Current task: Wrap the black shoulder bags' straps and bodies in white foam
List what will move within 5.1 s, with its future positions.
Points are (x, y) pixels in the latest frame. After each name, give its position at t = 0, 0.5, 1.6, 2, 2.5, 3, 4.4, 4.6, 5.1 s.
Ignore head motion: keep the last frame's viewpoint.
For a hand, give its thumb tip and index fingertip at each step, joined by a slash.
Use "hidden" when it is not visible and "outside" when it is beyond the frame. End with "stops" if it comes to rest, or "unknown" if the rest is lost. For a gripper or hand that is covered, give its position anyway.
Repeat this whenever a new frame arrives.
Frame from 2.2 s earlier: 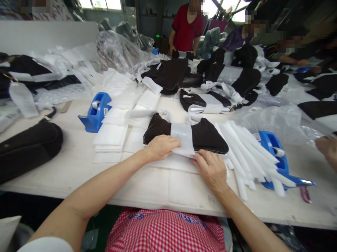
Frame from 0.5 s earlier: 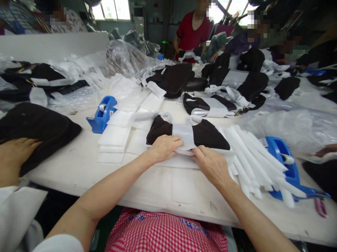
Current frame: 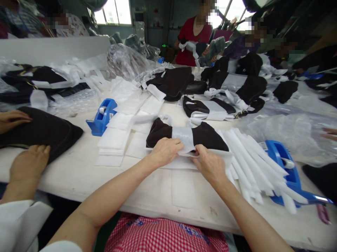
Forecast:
wide white foam sheet: (187, 157) (188, 157) (202, 155) (201, 154) (203, 156) (207, 156) (216, 158) (217, 159) (218, 160)
left hand: (178, 155)/(179, 151) (178, 153)/(180, 151) (179, 148)/(180, 149) (179, 149)/(181, 149) (179, 150)/(180, 149) (181, 151)/(180, 149) (175, 158)/(181, 154) (174, 163)/(181, 155) (175, 162)/(180, 158)
right hand: (195, 154)/(195, 153) (196, 155)/(194, 158) (198, 176)/(189, 173) (195, 181)/(185, 173) (197, 179)/(190, 167) (188, 165)/(185, 166) (195, 160)/(187, 153) (196, 160)/(188, 153) (195, 162)/(189, 157)

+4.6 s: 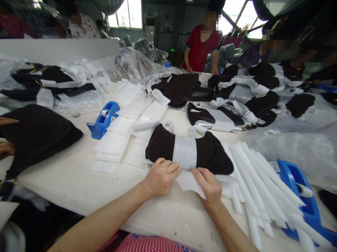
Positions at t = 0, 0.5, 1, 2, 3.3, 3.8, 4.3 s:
white foam wrapping strip: (185, 154) (185, 156) (185, 153) (186, 145) stops
wide white foam sheet: (221, 178) (223, 180) (224, 179) (156, 166) (206, 171) (206, 173) (206, 174)
piece of clear tape: hidden hidden hidden hidden outside (254, 179) (190, 147)
left hand: (174, 177)/(182, 169) (174, 176)/(180, 173) (176, 168)/(174, 174) (183, 162)/(189, 156) (179, 159)/(192, 154) (182, 162)/(193, 156) (185, 163)/(190, 160)
right hand: (197, 176)/(189, 167) (197, 179)/(190, 173) (192, 170)/(194, 171) (196, 166)/(189, 159) outside unknown

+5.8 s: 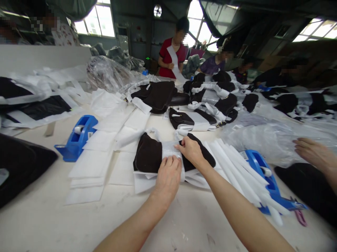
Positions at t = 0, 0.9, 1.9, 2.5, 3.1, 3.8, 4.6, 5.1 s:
black shoulder bag: (173, 154) (166, 155) (174, 155) (172, 155) (172, 155) (174, 155) (172, 157) (177, 158)
white foam wrapping strip: (172, 151) (171, 153) (173, 153) (169, 156) (170, 156) (170, 155) (172, 162) (174, 162)
piece of clear tape: hidden (274, 171) (254, 192) (165, 152) (163, 153) (165, 145) hidden hidden
left hand: (176, 168)/(180, 158) (168, 165)/(178, 158) (176, 169)/(179, 159) (180, 173)/(179, 167) (180, 172)/(178, 162) (180, 172)/(179, 163) (158, 170)/(170, 163) (149, 189)/(154, 169)
right hand: (177, 145)/(181, 145) (276, 175)/(282, 186) (245, 184)/(238, 182) (168, 150)/(166, 151) (162, 155)/(163, 152) (165, 146)/(165, 142) (196, 157)/(191, 154) (203, 181)/(195, 173)

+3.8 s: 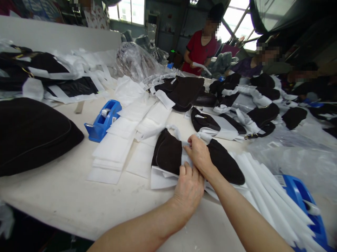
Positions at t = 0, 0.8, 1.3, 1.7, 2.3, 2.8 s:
black shoulder bag: (195, 158) (197, 161) (201, 162) (204, 163) (203, 161) (200, 161)
white foam wrapping strip: (191, 157) (197, 166) (197, 166) (201, 167) (199, 166) (197, 166)
wide white foam sheet: (211, 189) (222, 192) (216, 190) (226, 191) (223, 188) (222, 189)
left hand: (201, 178)/(200, 168) (180, 170)/(193, 166) (166, 186)/(175, 168) (162, 183)/(168, 170) (165, 181)/(168, 169) (164, 176)/(163, 174)
right hand: (186, 146)/(187, 142) (226, 167)/(219, 163) (228, 196)/(219, 184) (250, 194)/(248, 182) (242, 185)/(238, 186) (248, 174)/(243, 173)

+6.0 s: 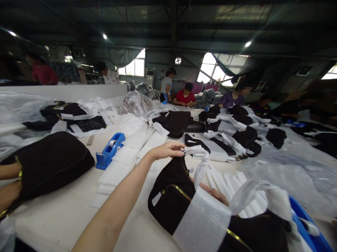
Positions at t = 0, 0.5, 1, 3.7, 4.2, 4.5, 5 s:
black shoulder bag: (213, 217) (209, 213) (210, 227) (209, 228) (206, 209) (202, 200) (201, 198)
white foam wrapping strip: (203, 223) (201, 221) (200, 226) (203, 222) (200, 209) (199, 201) (201, 202)
wide white foam sheet: hidden hidden hidden outside outside (232, 251) (227, 246)
left hand: (185, 156)/(189, 152) (177, 156)/(175, 159) (176, 158)/(174, 154) (189, 241)/(202, 225) (184, 220)/(195, 205) (188, 216)/(195, 198) (185, 225)/(194, 202)

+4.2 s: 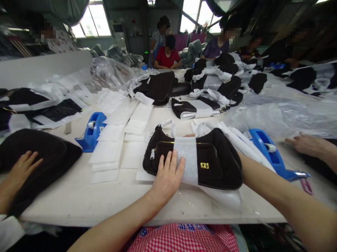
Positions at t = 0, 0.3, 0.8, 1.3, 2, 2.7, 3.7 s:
black shoulder bag: (191, 160) (187, 154) (186, 152) stops
white foam wrapping strip: (186, 160) (185, 155) stops
wide white foam sheet: (216, 194) (211, 181) (207, 179) hidden hidden (146, 173) (145, 171)
left hand: (174, 172)/(181, 159) (177, 168)/(181, 154) (175, 175)/(180, 157) (162, 170)/(166, 164) (166, 168)/(171, 164) (173, 169)/(182, 162) (174, 172)/(183, 168)

